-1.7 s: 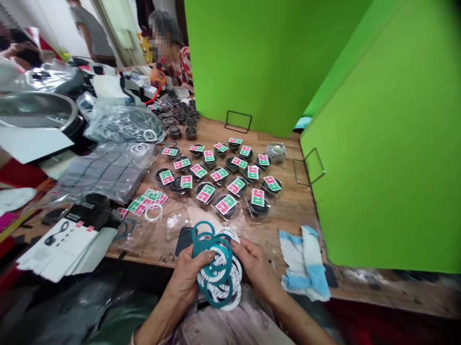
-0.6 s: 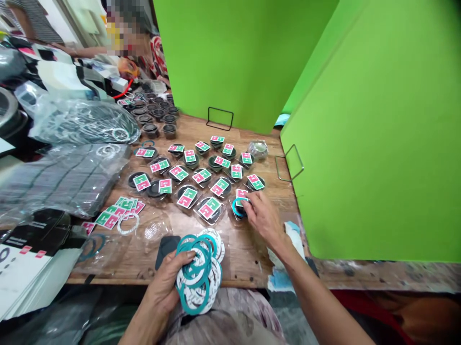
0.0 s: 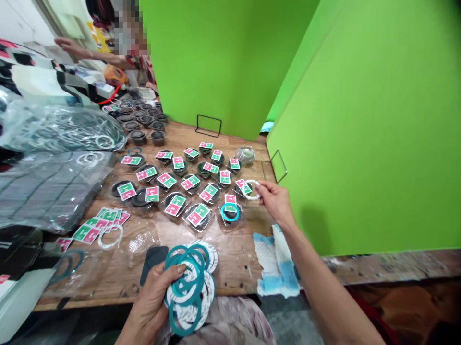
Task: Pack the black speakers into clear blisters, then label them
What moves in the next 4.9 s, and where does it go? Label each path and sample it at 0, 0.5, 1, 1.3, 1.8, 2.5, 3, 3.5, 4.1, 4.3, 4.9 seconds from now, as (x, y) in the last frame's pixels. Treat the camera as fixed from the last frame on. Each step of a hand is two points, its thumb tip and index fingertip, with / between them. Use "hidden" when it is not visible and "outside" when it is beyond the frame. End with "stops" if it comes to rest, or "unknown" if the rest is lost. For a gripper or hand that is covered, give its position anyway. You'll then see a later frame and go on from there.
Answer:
bunch of teal and white rings: (191, 286) (193, 286) (183, 290) (177, 289) (177, 285) (181, 284) (185, 291) (177, 292) (170, 300) (168, 296) (170, 306)
white ring: hidden hidden (213, 195) (216, 192) (224, 177) stops
white ring: hidden hidden (215, 196) (219, 193) (232, 176) (235, 166) stops
teal ring: hidden hidden hidden hidden hidden hidden (203, 251) (200, 214) stops
left hand: (188, 265)/(186, 267) (194, 266)/(193, 268) (181, 267)/(179, 272) (178, 266)/(178, 269) (178, 263)/(178, 267) (182, 261)/(181, 264) (183, 270)/(184, 269) (178, 267)/(179, 270) (169, 271)/(169, 279) (170, 269)/(172, 273) (175, 278)/(176, 285)
right hand: (253, 186)/(250, 187) (213, 242)/(215, 244) (219, 190)/(217, 192) (220, 186)/(218, 187) (233, 171)/(232, 170) (234, 183)/(230, 183) (198, 232)/(203, 243) (197, 218)/(197, 216) (174, 198)/(177, 202) (168, 227)/(172, 223) (192, 175)/(194, 178)

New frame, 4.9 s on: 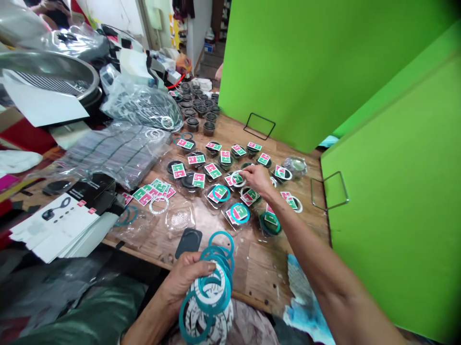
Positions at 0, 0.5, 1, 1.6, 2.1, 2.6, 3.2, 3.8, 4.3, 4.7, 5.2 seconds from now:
bunch of teal and white rings: (209, 290) (209, 299) (202, 298) (207, 300) (205, 298) (202, 303) (199, 278) (204, 267) (190, 292) (183, 296) (185, 288)
teal ring: hidden (229, 203) (214, 171) stops
ring with teal and white sides: hidden hidden hidden (204, 184) (186, 188) (172, 200) stops
teal ring: hidden hidden hidden hidden hidden (214, 249) (180, 168) stops
teal ring: hidden hidden hidden hidden hidden hidden hidden hidden hidden (202, 261) (191, 178)
left hand: (217, 267)/(215, 273) (219, 270)/(218, 277) (210, 264)/(210, 270) (216, 274)/(216, 278) (215, 272)/(215, 276) (211, 270)/(212, 275) (202, 264)/(202, 271) (203, 258)/(202, 266) (195, 265)/(194, 272) (188, 268)/(190, 274) (191, 263)/(192, 269)
right hand: (242, 171)/(242, 175) (229, 200)/(231, 208) unknown

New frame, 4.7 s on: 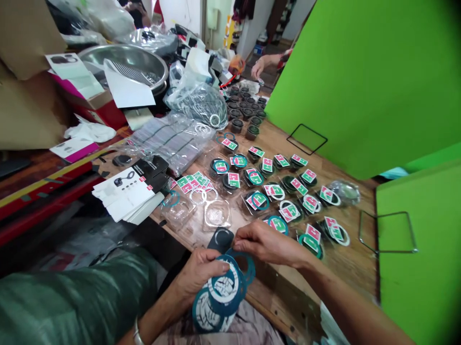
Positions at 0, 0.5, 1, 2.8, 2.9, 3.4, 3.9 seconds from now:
bunch of teal and white rings: (222, 292) (221, 285) (206, 292) (219, 267) (216, 275) (225, 299) hidden
teal ring: (242, 265) (233, 179) stops
teal ring: hidden hidden hidden hidden hidden (242, 240) (258, 150)
left hand: (229, 267)/(227, 272) (230, 263)/(227, 268) (216, 264)/(216, 271) (225, 250)/(214, 265) (225, 251)/(216, 266) (236, 279)/(234, 289) unknown
right hand: (234, 246)/(242, 255) (243, 173)/(241, 177) (235, 263)/(224, 252) (242, 150)/(241, 152) (242, 164)/(241, 166) (251, 232)/(256, 246) (264, 145)/(263, 153)

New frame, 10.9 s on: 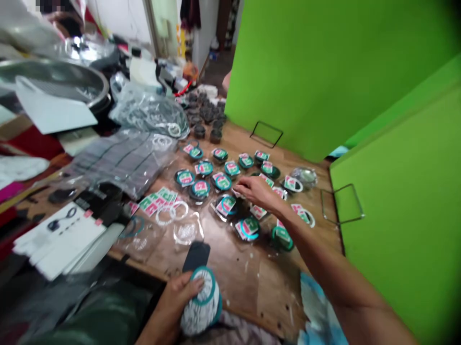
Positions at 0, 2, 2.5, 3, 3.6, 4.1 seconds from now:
bunch of teal and white rings: (201, 301) (212, 305) (214, 308) (217, 297) (220, 285) (157, 211)
white ring: hidden hidden hidden (252, 280) (255, 300) hidden
right hand: (234, 191)/(236, 197) (215, 308)/(215, 302) (220, 289)/(217, 289) (255, 263)/(252, 270) (263, 294)/(254, 290) unknown

